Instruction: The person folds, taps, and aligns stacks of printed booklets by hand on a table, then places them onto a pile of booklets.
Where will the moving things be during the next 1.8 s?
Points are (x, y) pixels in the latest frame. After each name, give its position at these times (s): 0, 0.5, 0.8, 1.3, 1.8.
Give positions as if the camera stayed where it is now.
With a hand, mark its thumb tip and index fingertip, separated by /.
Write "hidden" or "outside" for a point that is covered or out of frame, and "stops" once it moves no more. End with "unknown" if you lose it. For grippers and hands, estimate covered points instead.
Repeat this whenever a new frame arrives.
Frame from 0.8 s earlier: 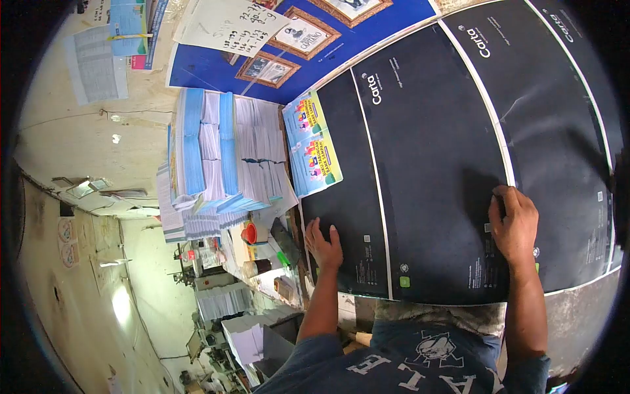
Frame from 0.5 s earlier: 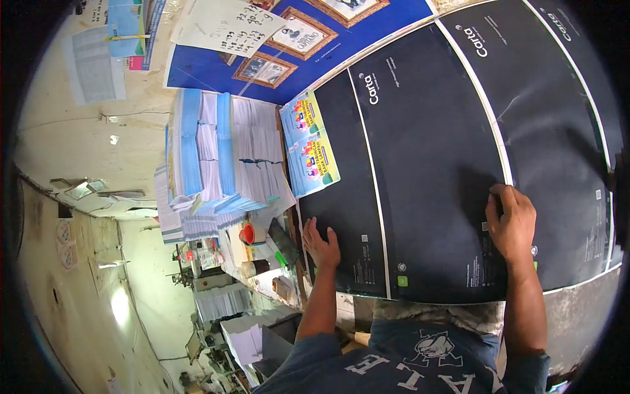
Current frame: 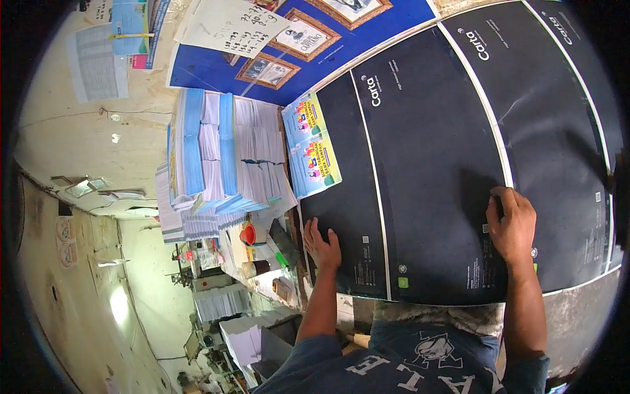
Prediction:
left hand: (331, 232)/(315, 218) (331, 232)/(320, 219) (331, 231)/(320, 219) (331, 232)/(320, 219) outside/(387, 392)

